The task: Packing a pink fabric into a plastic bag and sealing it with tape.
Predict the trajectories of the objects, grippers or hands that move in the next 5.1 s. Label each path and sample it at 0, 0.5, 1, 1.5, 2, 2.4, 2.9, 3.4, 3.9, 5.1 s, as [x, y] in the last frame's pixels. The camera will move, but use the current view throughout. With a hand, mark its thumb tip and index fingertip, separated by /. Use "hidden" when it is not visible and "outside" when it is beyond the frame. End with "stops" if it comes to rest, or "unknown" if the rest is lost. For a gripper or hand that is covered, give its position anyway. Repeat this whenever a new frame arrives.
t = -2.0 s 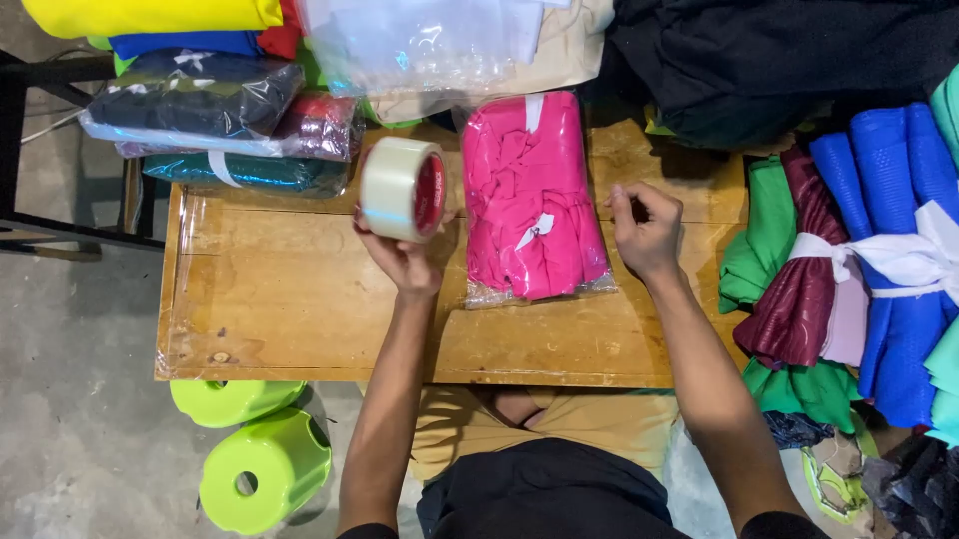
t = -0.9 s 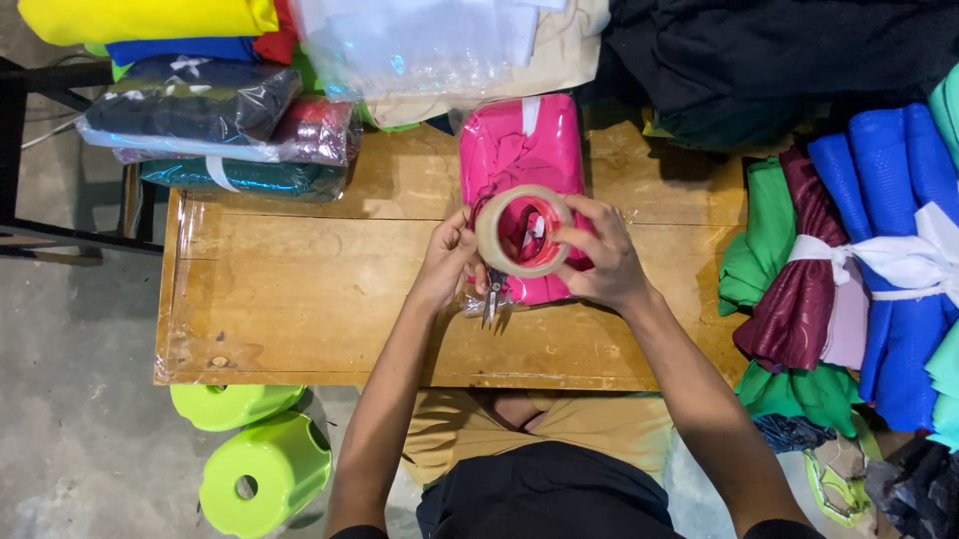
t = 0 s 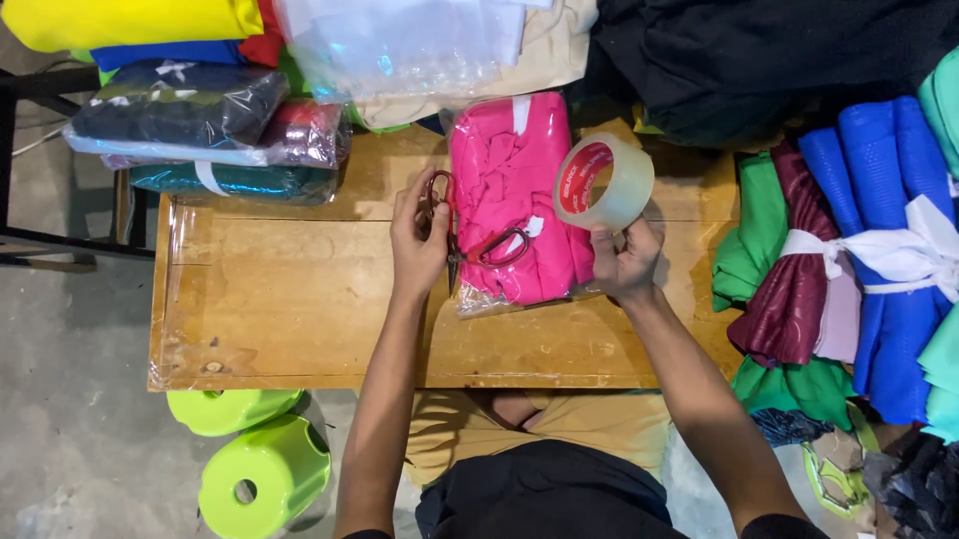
roll of clear packing tape: [604, 181] [608, 200] [527, 170] [511, 167] [516, 175] [523, 173] [524, 189] [542, 207] [513, 184] [509, 172]
left hand: [442, 203]/[429, 161] [442, 215]/[442, 186] [490, 191]/[505, 186] [491, 207]/[499, 177] [500, 212]/[503, 186] [506, 220]/[507, 195] [480, 212]/[506, 199] [482, 221]/[500, 214] [500, 237]/[524, 201] [507, 226]/[518, 205]
right hand: [604, 222]/[597, 222] [585, 227]/[576, 212] [528, 217]/[538, 172] [522, 217]/[525, 191] [514, 228]/[527, 213] [518, 226]/[537, 210] [516, 242]/[548, 177] [525, 258]/[589, 211] [511, 235]/[546, 189] [523, 218]/[544, 205]

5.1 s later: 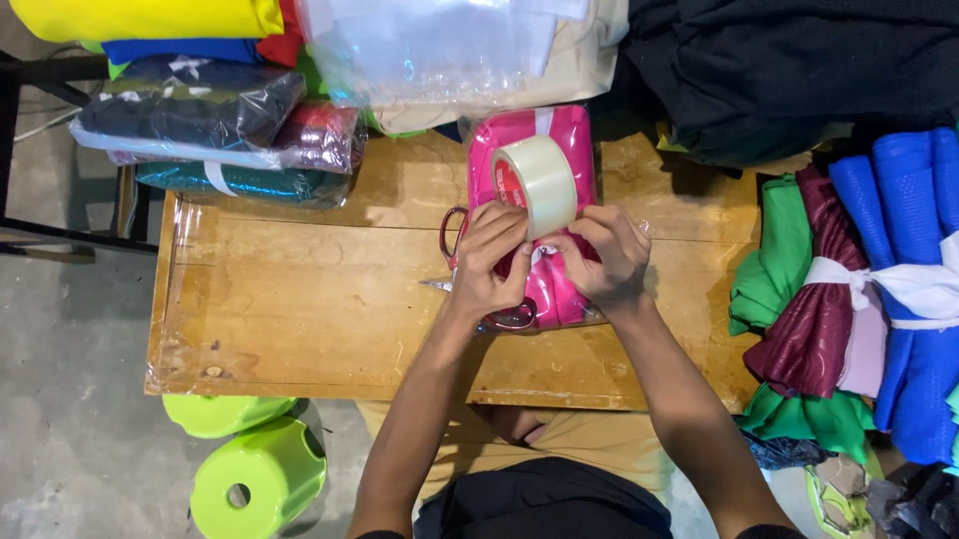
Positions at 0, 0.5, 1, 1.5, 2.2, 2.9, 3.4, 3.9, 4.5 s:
roll of clear packing tape: [533, 187] [534, 184] [541, 185] [546, 235] [558, 195] [552, 195] [547, 194] [523, 199] [544, 210]
left hand: [529, 243]/[542, 222] [525, 239]/[541, 215] [513, 231]/[533, 208] [493, 229]/[530, 224] [515, 224]/[539, 189] [539, 229]/[563, 195] [506, 231]/[530, 192] [484, 198]/[494, 201] [479, 212]/[535, 190]
right hand: [546, 236]/[569, 224] [545, 234]/[571, 216] [542, 239]/[561, 232] [579, 291]/[574, 199] [551, 259]/[581, 224] [534, 244]/[568, 253] [543, 225]/[546, 229] [551, 248]/[596, 167] [539, 268]/[598, 189]

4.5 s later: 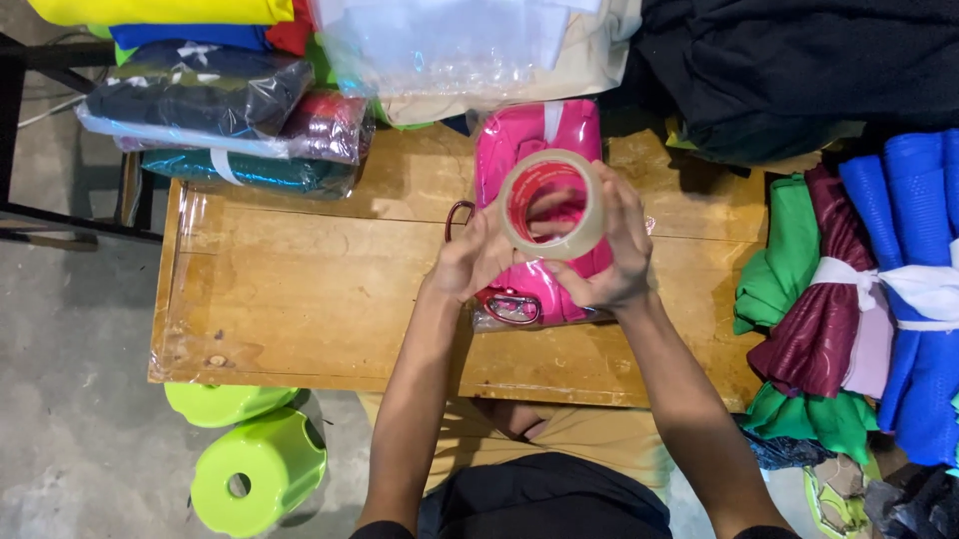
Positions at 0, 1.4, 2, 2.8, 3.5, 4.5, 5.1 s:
roll of clear packing tape: [551, 205] [535, 222] [556, 202] [555, 187] [560, 207] [555, 196] [558, 195]
left hand: [486, 206]/[542, 185] [455, 203]/[525, 217] [535, 249]/[497, 152] [545, 235]/[530, 219] [523, 225]/[538, 214] [524, 235]/[540, 197] [548, 247]/[560, 209]
right hand: [544, 263]/[606, 185] [546, 275]/[568, 233] [550, 250]/[578, 224] [552, 239]/[572, 222] [545, 254]/[577, 197] [550, 244]/[544, 246] [566, 247]/[550, 249]

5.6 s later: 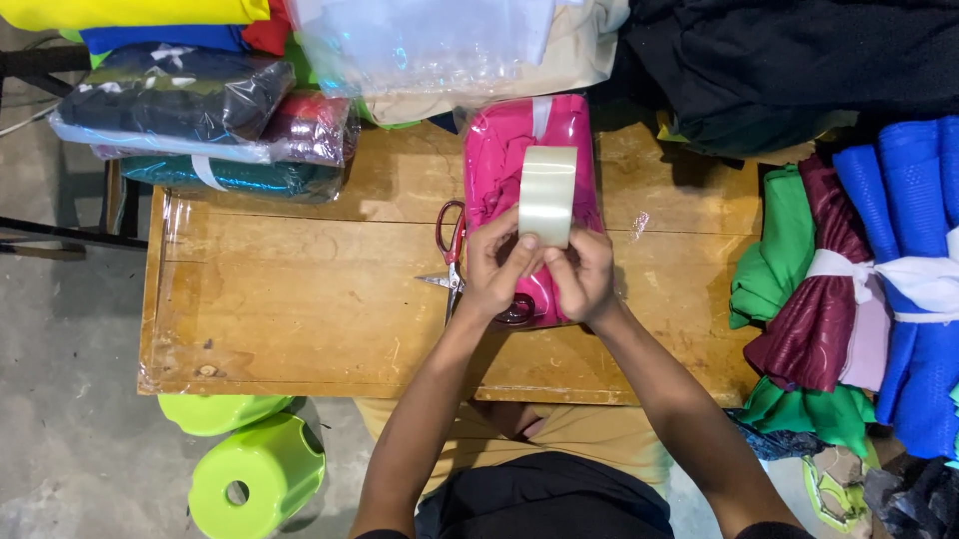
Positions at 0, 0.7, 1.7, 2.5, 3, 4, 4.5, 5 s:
roll of clear packing tape: [547, 196] [518, 191] [529, 200] [538, 194] [534, 201] [545, 207] [553, 200] [530, 195]
left hand: [529, 236]/[546, 204] [469, 193]/[503, 183] [462, 211]/[522, 175] [480, 208]/[509, 189] [468, 195]/[498, 188] [491, 208]/[524, 201] [483, 202]/[525, 188] [492, 223]/[510, 186]
right hand: [547, 247]/[535, 257] [528, 240]/[533, 218] [528, 258]/[562, 187] [539, 243]/[581, 157] [542, 257]/[584, 161] [548, 271]/[602, 184] [551, 256]/[608, 157] [531, 256]/[555, 217]

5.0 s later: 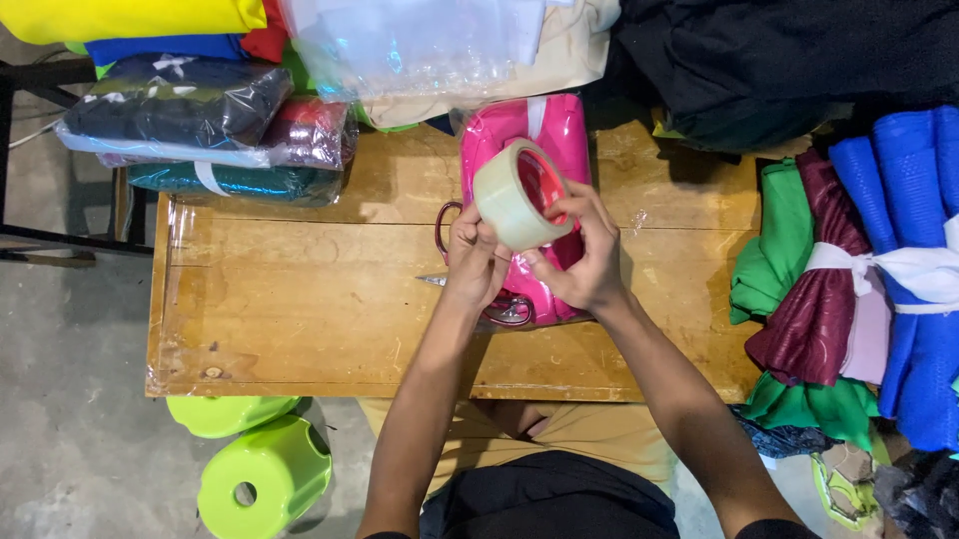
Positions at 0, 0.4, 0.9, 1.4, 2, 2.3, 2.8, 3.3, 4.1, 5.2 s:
left hand: [487, 223]/[506, 186] [504, 226]/[520, 199] [504, 238]/[509, 207] [514, 248]/[530, 219] [522, 246]/[528, 204] [518, 244]/[525, 209] [520, 248]/[530, 220] [516, 246]/[524, 211] stops

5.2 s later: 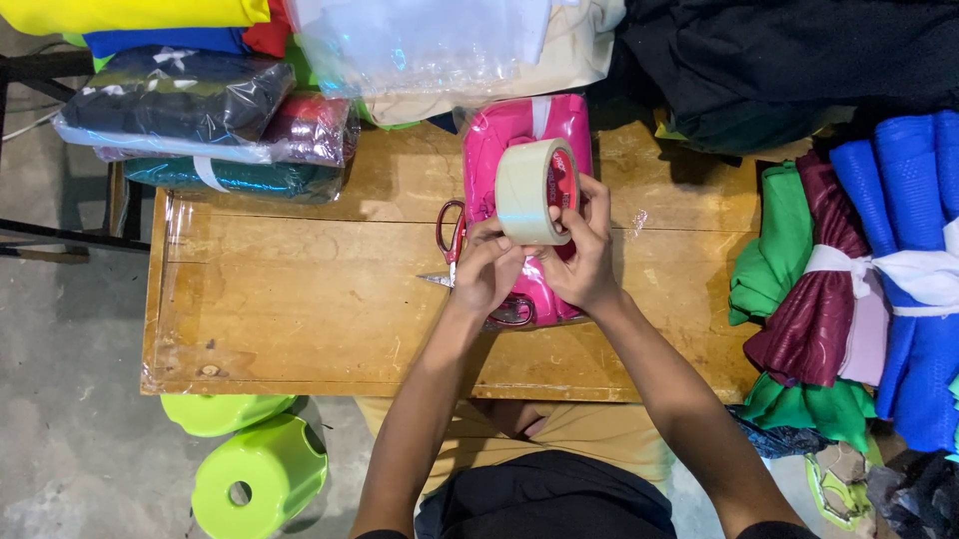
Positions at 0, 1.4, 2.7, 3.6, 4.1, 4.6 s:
left hand: [516, 243]/[523, 214] [522, 242]/[532, 215] [522, 247]/[534, 207] [528, 238]/[536, 192] [524, 245]/[524, 202] [526, 248]/[528, 201]
right hand: [524, 248]/[543, 222] [526, 245]/[542, 220] [525, 242]/[545, 218] [526, 233]/[550, 216] [524, 231]/[545, 220] [535, 224]/[547, 217]

